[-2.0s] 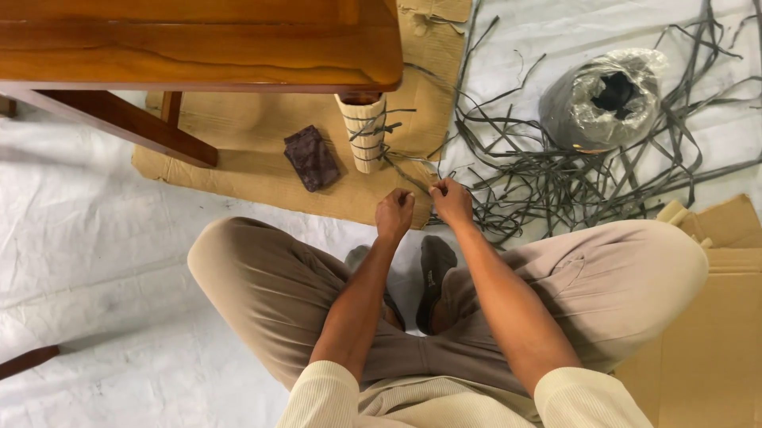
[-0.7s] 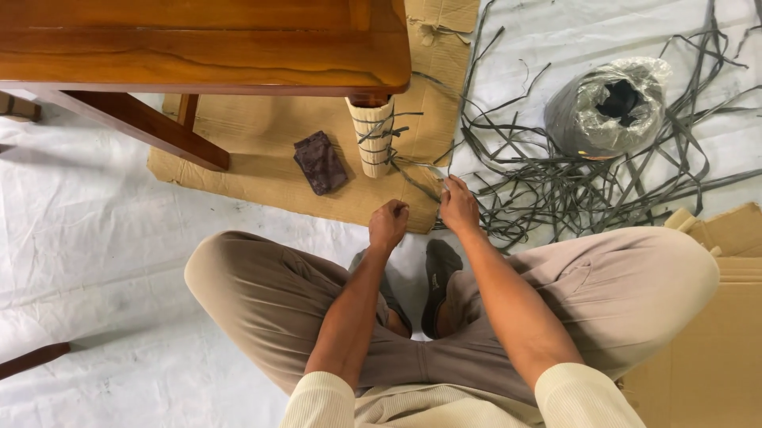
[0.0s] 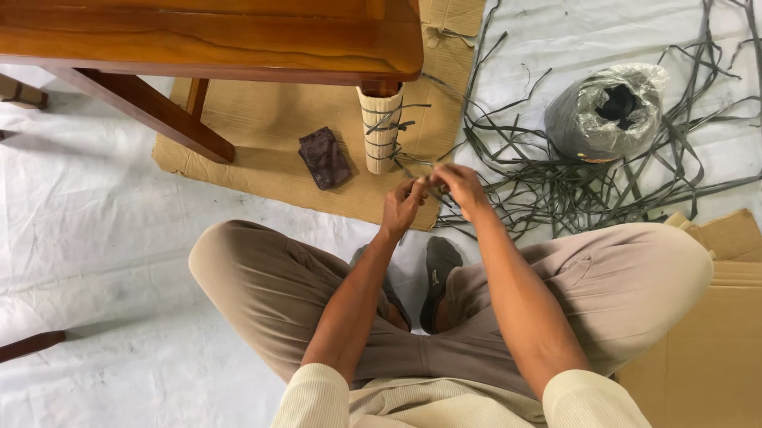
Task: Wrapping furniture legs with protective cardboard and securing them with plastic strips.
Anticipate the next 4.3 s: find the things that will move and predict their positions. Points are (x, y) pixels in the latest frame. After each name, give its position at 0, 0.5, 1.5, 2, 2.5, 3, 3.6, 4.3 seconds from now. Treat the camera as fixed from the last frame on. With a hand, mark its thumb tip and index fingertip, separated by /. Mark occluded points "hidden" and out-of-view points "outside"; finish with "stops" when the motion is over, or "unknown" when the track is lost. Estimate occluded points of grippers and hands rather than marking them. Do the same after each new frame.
dark grey plastic tying strip: (429, 182) (407, 190) (379, 204) (381, 203) (369, 204) (344, 215) (415, 215) (408, 194)
left hand: (422, 180)/(429, 184) (362, 175)/(372, 178) (345, 177)/(359, 176) (337, 176)/(353, 173) (331, 181)/(331, 181) (332, 222)/(291, 218) (393, 206)/(371, 190) (373, 174)/(366, 165)
right hand: (437, 168)/(433, 179) (434, 178)/(443, 191) (384, 201)/(386, 204) (397, 196)/(408, 199) (382, 196)/(389, 202) (353, 205)/(364, 209) (425, 212)/(426, 221) (433, 175)/(435, 182)

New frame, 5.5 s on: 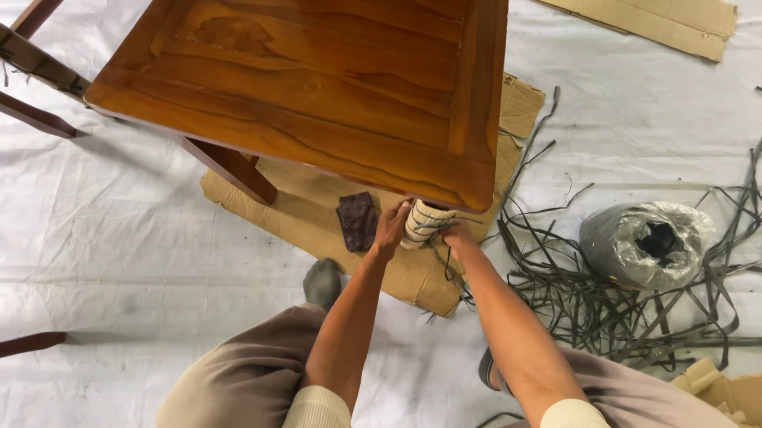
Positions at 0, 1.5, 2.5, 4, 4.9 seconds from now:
left hand: (406, 203)/(413, 198) (403, 237)/(400, 236) (387, 241)/(387, 241) (413, 251)/(411, 255) (415, 254)/(414, 255)
right hand: (441, 231)/(438, 229) (449, 239)/(453, 240) (435, 253)/(434, 254) (418, 268)/(416, 270) (419, 265)/(419, 258)

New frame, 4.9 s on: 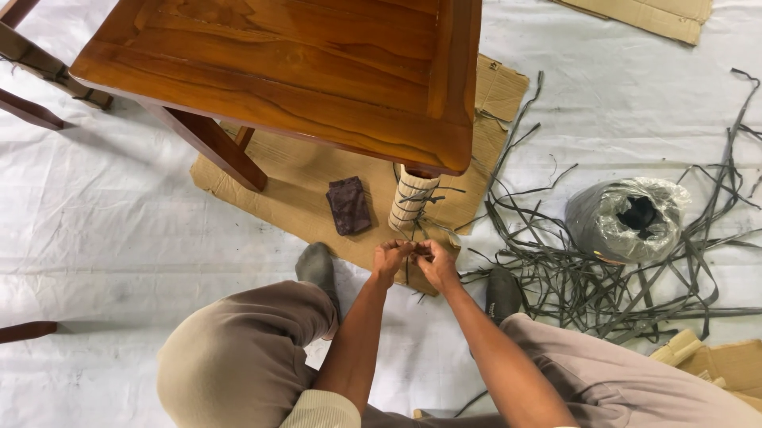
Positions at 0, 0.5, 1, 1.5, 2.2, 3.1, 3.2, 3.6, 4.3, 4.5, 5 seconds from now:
left hand: (412, 244)/(411, 245) (410, 252)/(411, 250) (408, 259)/(410, 255) (407, 254)/(406, 261) (399, 242)/(403, 249) (406, 251)/(404, 250) (404, 250)/(399, 251) (395, 241)/(389, 250) (405, 252)/(402, 257) (405, 252)/(401, 258) (414, 246)/(411, 246)
right hand: (416, 255)/(416, 248) (417, 255)/(417, 247) (417, 257)/(406, 248) (417, 256)/(411, 251) (415, 252)/(415, 248) (416, 249)/(413, 241) (419, 246)/(417, 240) (427, 228)/(432, 230) (430, 219)/(432, 221) (429, 221)/(431, 219) (425, 229)/(423, 224)

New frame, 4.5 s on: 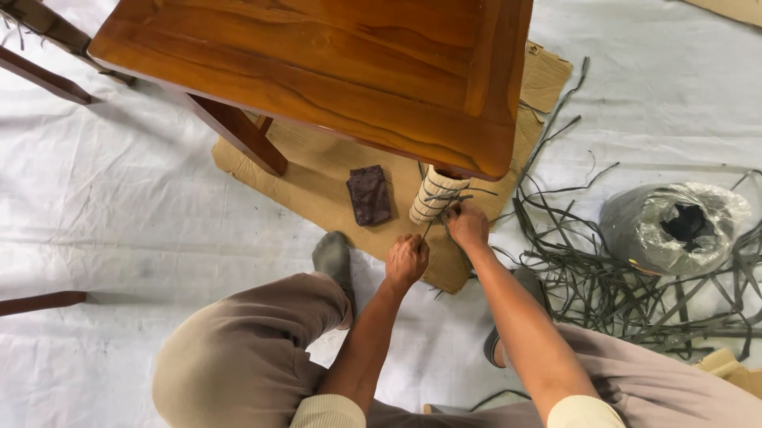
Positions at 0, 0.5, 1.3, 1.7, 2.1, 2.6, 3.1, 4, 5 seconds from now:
left hand: (424, 241)/(420, 247) (434, 236)/(431, 236) (431, 228)/(426, 231) (427, 227)/(429, 236) (431, 220)/(437, 230) (434, 217)/(430, 222) (428, 220)/(424, 218) stops
right hand: (450, 210)/(453, 209) (446, 219)/(444, 214) (446, 222)/(441, 221) (441, 226)/(437, 221) (438, 233)/(434, 222) (436, 226)/(433, 221) (434, 226)/(436, 224) (436, 221)/(431, 220) (434, 222)/(433, 216)

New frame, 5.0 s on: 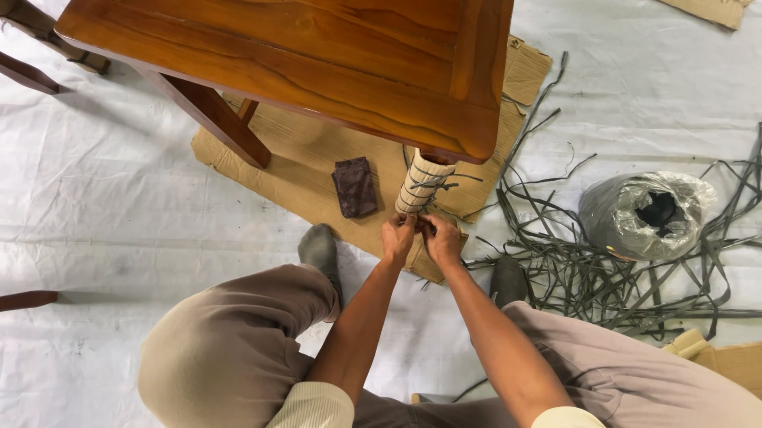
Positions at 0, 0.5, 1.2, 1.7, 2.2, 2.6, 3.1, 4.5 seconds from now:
polished wooden chair: (307, 57) (307, 57) (307, 57) (307, 57) (307, 57) (307, 57) (307, 57) (326, 30)
dark grey plastic tying strip: (418, 218) (417, 217) (417, 217) (420, 214) (423, 215) (424, 214) (420, 214) (440, 135)
large flat cardboard mat: (369, 155) (369, 155) (369, 155) (369, 155) (369, 155) (369, 155) (369, 155) (343, 137)
left hand: (412, 214)/(413, 219) (413, 214)/(413, 216) (411, 212)/(408, 214) (411, 211)/(409, 216) (417, 212)/(417, 215) (419, 214)/(418, 212) (405, 219)/(403, 218) (107, 4)/(122, 8)
right hand: (422, 222)/(421, 216) (423, 221)/(423, 216) (423, 222)/(423, 219) (428, 217)/(431, 220) (424, 219)/(425, 222) (421, 229)/(423, 233) (439, 222)/(439, 219) (478, 105)/(501, 64)

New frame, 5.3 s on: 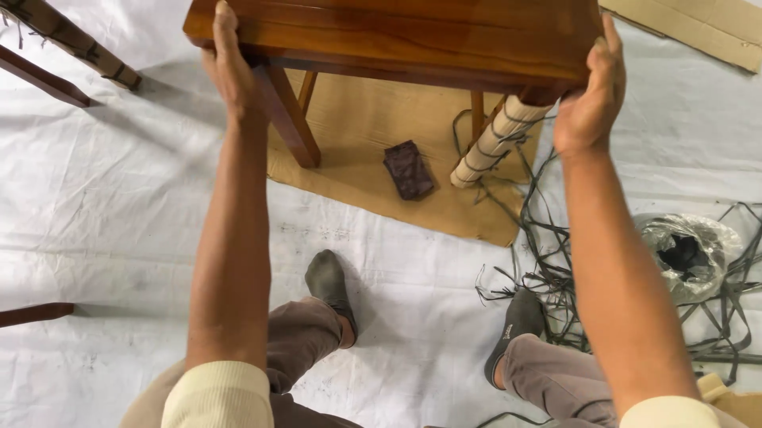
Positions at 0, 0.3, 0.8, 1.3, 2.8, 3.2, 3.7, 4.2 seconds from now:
polished wooden chair: (405, 48) (421, 43) (434, 56) (457, 69) (438, 73) stops
large flat cardboard mat: (399, 149) (411, 142) (409, 160) (416, 164) (432, 165) stops
folded dark purple cloth: (408, 170) (422, 169) (439, 181) (453, 180) (493, 170) stops
left hand: (223, 15)/(234, 15) (255, 34)/(260, 33) (304, 110)/(296, 101) (345, 134)/(337, 123) (460, 275)/(447, 266) (490, 280)/(481, 282) (518, 292)/(509, 290) (529, 298)/(518, 294)
right hand: (603, 50)/(609, 11) (626, 37)/outside (643, 26)/(627, 38) (558, 83)/(617, 52) (477, 271)/(479, 262) (495, 279)/(495, 270) (539, 299)/(538, 293) (563, 299)/(558, 296)

